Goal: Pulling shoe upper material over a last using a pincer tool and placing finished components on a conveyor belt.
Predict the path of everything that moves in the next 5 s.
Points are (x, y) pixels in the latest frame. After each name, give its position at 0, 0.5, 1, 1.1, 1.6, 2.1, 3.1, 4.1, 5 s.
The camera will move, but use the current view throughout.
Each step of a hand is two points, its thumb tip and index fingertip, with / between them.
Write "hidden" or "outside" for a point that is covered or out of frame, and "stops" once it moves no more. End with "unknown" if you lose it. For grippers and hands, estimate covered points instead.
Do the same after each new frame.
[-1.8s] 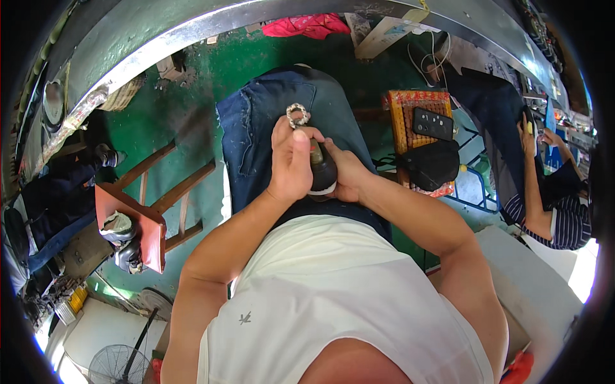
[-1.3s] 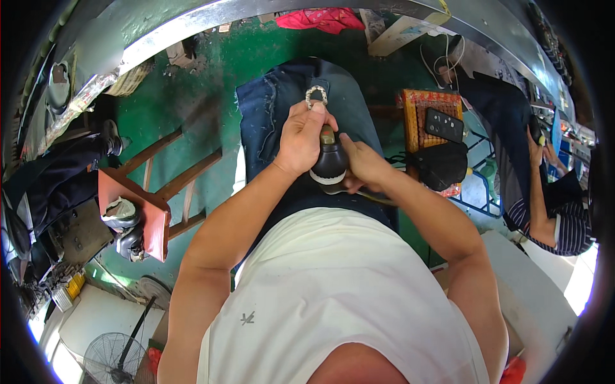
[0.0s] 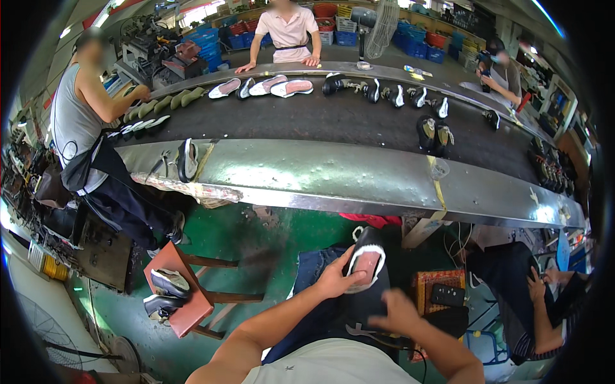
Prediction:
metal lasting pincers: (370, 333) (388, 342) (375, 312) (372, 312) (366, 310) (361, 312) (382, 287) (399, 297) (377, 302)
black shoe on a last: (364, 263) (352, 309) (358, 304) (359, 306) (356, 301) (354, 303) (358, 301) (356, 284) (362, 302)
left hand: (362, 277)/(354, 247) (348, 317)/(350, 307) (341, 325)/(337, 295) (344, 323)/(342, 299) (333, 294)/(343, 294) (333, 297)/(340, 297) (350, 310)/(359, 294) (345, 295)/(339, 265) (350, 307)/(349, 306)
right hand: (372, 323)/(385, 297) (392, 358)/(393, 348) (383, 326)/(381, 315) (382, 323)/(380, 313) (372, 323)/(373, 319) (373, 321)/(373, 314) (384, 301)/(390, 304) (400, 299)/(393, 309) (384, 322)/(385, 312)

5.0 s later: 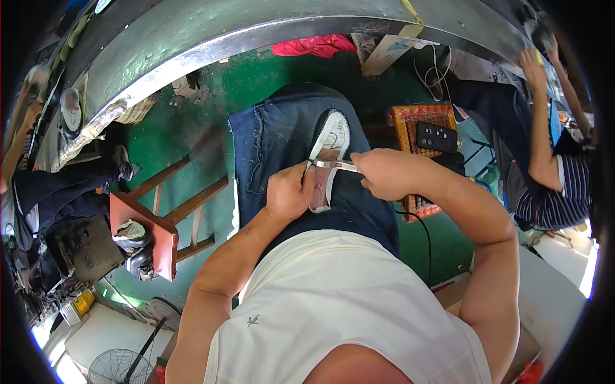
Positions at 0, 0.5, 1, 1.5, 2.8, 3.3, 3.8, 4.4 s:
metal lasting pincers: (344, 166) (334, 160) (344, 146) (361, 128) (320, 151) (451, 49) outside hidden
black shoe on a last: (327, 159) (317, 157) (321, 152) (324, 151) (319, 153) (286, 121) outside outside
left hand: (312, 171)/(310, 168) (298, 153)/(302, 140) (315, 153)/(300, 131) (321, 155)/(323, 131) (315, 188)/(297, 143) (263, 161)/(259, 107) outside unknown
right hand: (365, 185)/(362, 168) (340, 176)/(349, 171) (340, 163)/(348, 168) (355, 127)/(355, 145) (330, 162)/(343, 167) (445, 65)/(433, 78) (449, 4)/(461, 6) outside

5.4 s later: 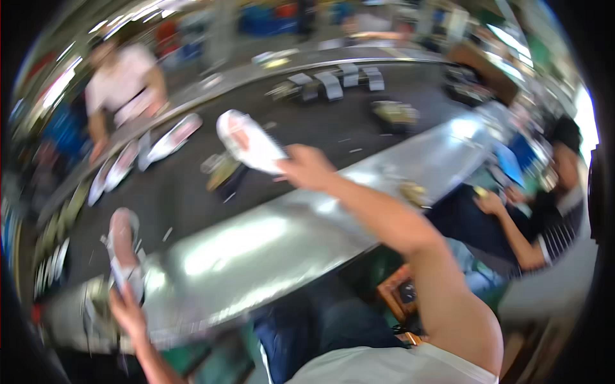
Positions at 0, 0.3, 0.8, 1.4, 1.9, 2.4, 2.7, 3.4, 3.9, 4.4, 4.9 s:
metal lasting pincers: (413, 194) (413, 194) (413, 194) (413, 194) (413, 194) (413, 194) (393, 185) (417, 277) (332, 353) (333, 345) (351, 367)
black shoe on a last: (125, 252) (127, 321) (132, 325) stops
black shoe on a last: (252, 144) (181, 279) (175, 286) stops
black shoe on a last: (98, 309) (98, 309) (98, 309) (98, 309) (98, 309) (95, 325) (98, 367) (332, 358) (331, 366) (326, 366) (344, 381)
left hand: (126, 286)/(123, 289) (134, 339)/(124, 341) (254, 353)/(253, 354) (262, 358)/(259, 359) outside (99, 319)/(92, 330) (115, 372)/(108, 360) (351, 343)/(329, 327) (322, 352)/(307, 332) (325, 360)/(301, 340) outside/(329, 373)
right hand: (273, 173)/(270, 180) (198, 290)/(210, 279) (331, 323)/(333, 315) (366, 320)/(368, 318) (378, 371)/(386, 362) (383, 193)/(392, 174) (387, 192)/(397, 174) (406, 275)/(400, 268) (335, 356)/(333, 335) (331, 343)/(326, 334) (343, 371)/(339, 362)

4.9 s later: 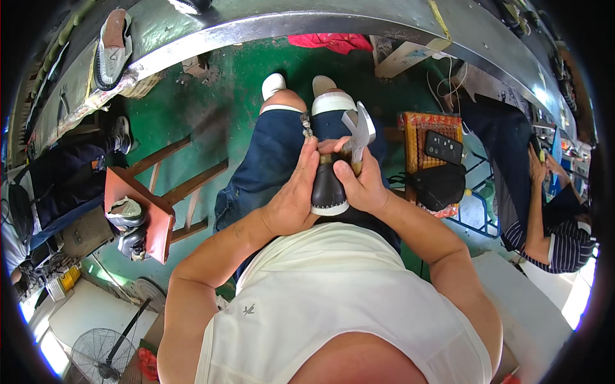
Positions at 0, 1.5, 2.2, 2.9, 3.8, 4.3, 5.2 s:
metal lasting pincers: (358, 142) (365, 169) (345, 175) (343, 169) (365, 154) (349, 130) (360, 102)
black shoe on a last: (328, 180) (335, 167) (335, 168) (330, 168) (334, 161) (329, 157) (354, 86)
left hand: (329, 199)/(318, 148) (328, 190)/(322, 155) (326, 193)/(314, 147) (297, 148)/(327, 152) (325, 164)/(331, 138) (317, 165)/(299, 148) (309, 114)/(295, 87)
right hand: (335, 163)/(337, 148) (379, 188)/(374, 168) (369, 195)/(375, 187) (372, 186)/(375, 183) (377, 173)/(381, 168) (354, 157)/(363, 157) (381, 125)/(367, 125)

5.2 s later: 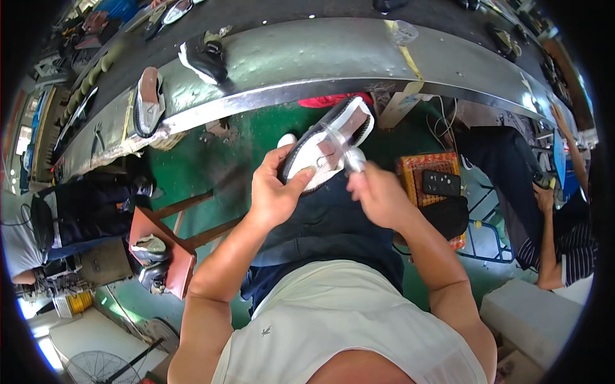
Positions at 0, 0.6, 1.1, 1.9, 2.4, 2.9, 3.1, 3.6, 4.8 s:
metal lasting pincers: (348, 156) (388, 178) (365, 215) (356, 212) (361, 195) (361, 219) (374, 197) (350, 188) (339, 143)
black shoe on a last: (327, 144) (315, 173) (336, 211) (338, 205) (334, 183) (335, 206) (335, 197) (335, 200) outside
left hand: (308, 170)/(296, 148) (316, 163)/(283, 112) (325, 212)/(320, 203) (333, 220)/(320, 190) (329, 207)/(308, 173) (329, 214)/(328, 185) (334, 204)/(336, 180) (336, 212)/(312, 189) outside
right hand: (363, 172)/(355, 174) (395, 179)/(377, 189) (371, 237)/(374, 237) (376, 217)/(375, 208) (372, 208)/(371, 197) (360, 229)/(361, 236) (375, 206)/(376, 219) (358, 198)/(370, 197) (354, 137)/(355, 122)

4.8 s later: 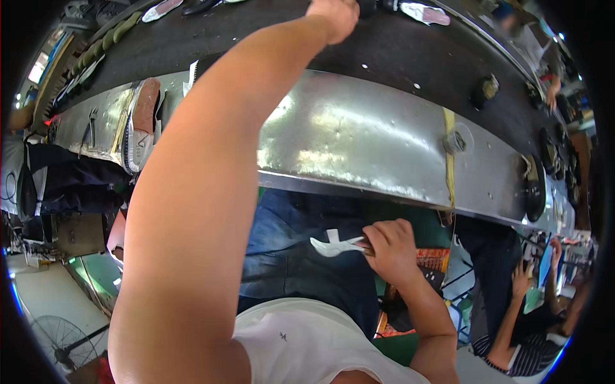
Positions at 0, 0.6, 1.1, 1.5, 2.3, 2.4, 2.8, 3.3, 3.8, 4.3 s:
metal lasting pincers: (344, 247) (390, 187) (389, 200) (388, 211) (347, 279) (338, 294) (325, 280) (361, 289) (346, 283) (349, 266)
black shoe on a last: (363, 8) (358, 35) stops
black shoe on a last: hidden outside outside (263, 50) (301, 300) (300, 301) (300, 301) (313, 321) (315, 316) (325, 290)
left hand: (341, 24)/(347, 12) outside (212, 2)/outside (228, 251)/(236, 197) (304, 265)/(307, 237) (302, 265)/(307, 241) (303, 266)/(309, 244) (305, 318)/(313, 298) (306, 320)/(319, 294) (315, 299)/(313, 260)
right hand: (361, 244)/(368, 232) (408, 193)/(410, 168) (389, 169)/(398, 158) (364, 236)/(371, 224) (338, 300)/(341, 297) (334, 310)/(335, 306) (327, 299)/(335, 297) (336, 305)/(336, 294) (324, 303)/(332, 288) (327, 301)/(342, 269)

